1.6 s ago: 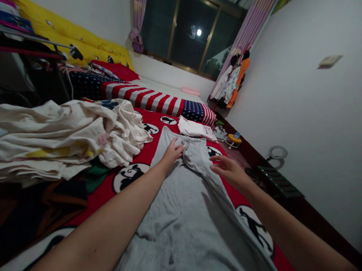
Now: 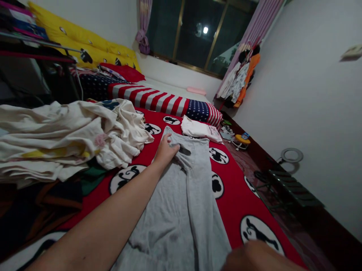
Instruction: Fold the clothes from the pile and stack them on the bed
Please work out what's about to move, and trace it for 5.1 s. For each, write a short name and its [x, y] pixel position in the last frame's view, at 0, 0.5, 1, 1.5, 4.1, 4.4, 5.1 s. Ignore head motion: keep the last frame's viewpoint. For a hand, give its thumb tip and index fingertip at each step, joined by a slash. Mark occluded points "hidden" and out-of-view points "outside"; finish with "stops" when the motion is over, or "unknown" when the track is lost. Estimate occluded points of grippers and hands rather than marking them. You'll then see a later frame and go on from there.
grey T-shirt: [181, 203] [182, 185] [182, 184] [181, 184] [187, 188] [190, 188] [182, 202]
left hand: [178, 146]/[172, 135] [177, 148]/[180, 148] [167, 140]/[163, 134] [166, 149]/[172, 146] [171, 151]/[175, 166] [167, 193]/[167, 179] [160, 178]/[153, 171]

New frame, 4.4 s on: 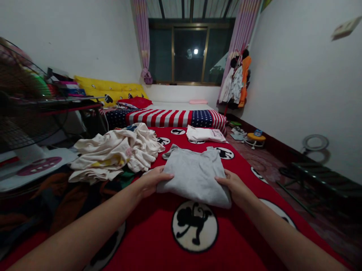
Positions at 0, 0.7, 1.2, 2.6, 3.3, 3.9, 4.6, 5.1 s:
grey T-shirt: [195, 175] [192, 190] [186, 178] [187, 174] [189, 176] [188, 175] [187, 173] [188, 181]
left hand: [176, 177]/[177, 171] [172, 171]/[167, 169] [176, 155]/[174, 152] [186, 162]/[180, 162] [183, 159]/[180, 155] [184, 158]/[181, 153] [180, 153]/[180, 146] [170, 168]/[170, 157]
right hand: [214, 178]/[213, 169] [180, 167]/[184, 161] [192, 168]/[193, 168] [202, 149]/[200, 154] [194, 158]/[199, 172] [190, 162]/[193, 170] [199, 138]/[200, 136] [197, 141]/[197, 139]

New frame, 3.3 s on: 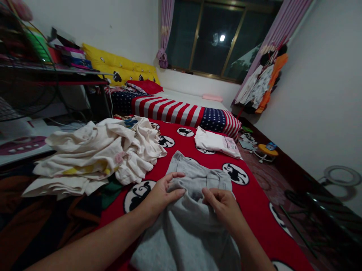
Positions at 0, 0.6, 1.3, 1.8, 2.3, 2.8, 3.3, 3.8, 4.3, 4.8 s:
left hand: [188, 191]/[184, 175] [190, 190]/[186, 173] [186, 183]/[186, 166] [168, 187]/[171, 170] [192, 191]/[198, 182] [206, 194]/[209, 182] [210, 201]/[203, 192] [206, 183]/[206, 183] [183, 169]/[183, 162] [183, 164]/[181, 162]
right hand: [202, 189]/[206, 208] [196, 193]/[198, 202] [216, 166]/[217, 161] [209, 160]/[210, 155] [226, 190]/[233, 199] [220, 195]/[225, 199] [223, 194]/[226, 198] [212, 201]/[213, 183] [231, 184]/[232, 178] [228, 186]/[225, 177]

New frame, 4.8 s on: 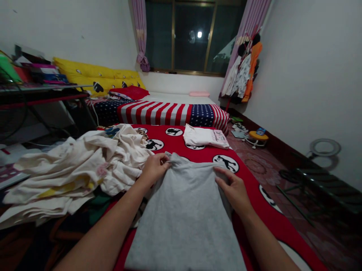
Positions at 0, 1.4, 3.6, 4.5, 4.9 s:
grey T-shirt: [187, 211] [191, 203] [234, 146] [202, 135] [205, 138]
left hand: [171, 163]/[170, 162] [185, 264]/[200, 250] [158, 173]/[163, 173] stops
right hand: [216, 177]/[214, 168] [217, 180]/[221, 171] [235, 124]/[232, 124] [220, 139]/[223, 134] [184, 189]/[186, 183]

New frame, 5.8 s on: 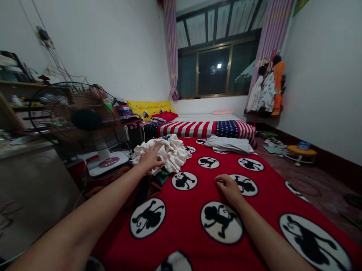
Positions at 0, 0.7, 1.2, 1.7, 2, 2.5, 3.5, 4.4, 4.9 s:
white T-shirt with yellow print: [150, 156] [200, 145] [206, 181] [208, 178] [209, 178] [217, 182] [218, 185] [214, 190] [215, 180]
left hand: [164, 161]/[161, 150] [220, 125]/[219, 115] [199, 174]/[198, 165] [192, 168]/[195, 165] [197, 172]/[202, 171] [215, 200]/[219, 199] [207, 181]/[205, 179] [207, 179]/[198, 163] [189, 164]/[187, 157]
right hand: [218, 182]/[215, 181] [244, 167]/[242, 168] [231, 175]/[233, 169] [266, 170]/[267, 171] [272, 169]/[272, 170] [238, 172]/[243, 161] [235, 181]/[235, 179] [245, 176]/[261, 166] [256, 174]/[252, 168]

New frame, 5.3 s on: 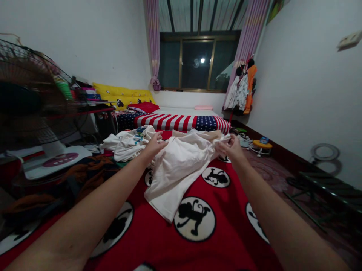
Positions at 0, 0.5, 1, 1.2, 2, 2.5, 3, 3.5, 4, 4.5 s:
white T-shirt with yellow print: [181, 162] [182, 163] [199, 160] [199, 160] [199, 154] [192, 185] [195, 188] [194, 190] [195, 187] [200, 190]
left hand: [170, 141]/[164, 131] [160, 165]/[161, 158] [180, 189]/[182, 170] [186, 179]/[182, 169] [132, 147]/[143, 145] [136, 206]/[140, 209] [203, 169]/[204, 164] [205, 170]/[204, 163] stops

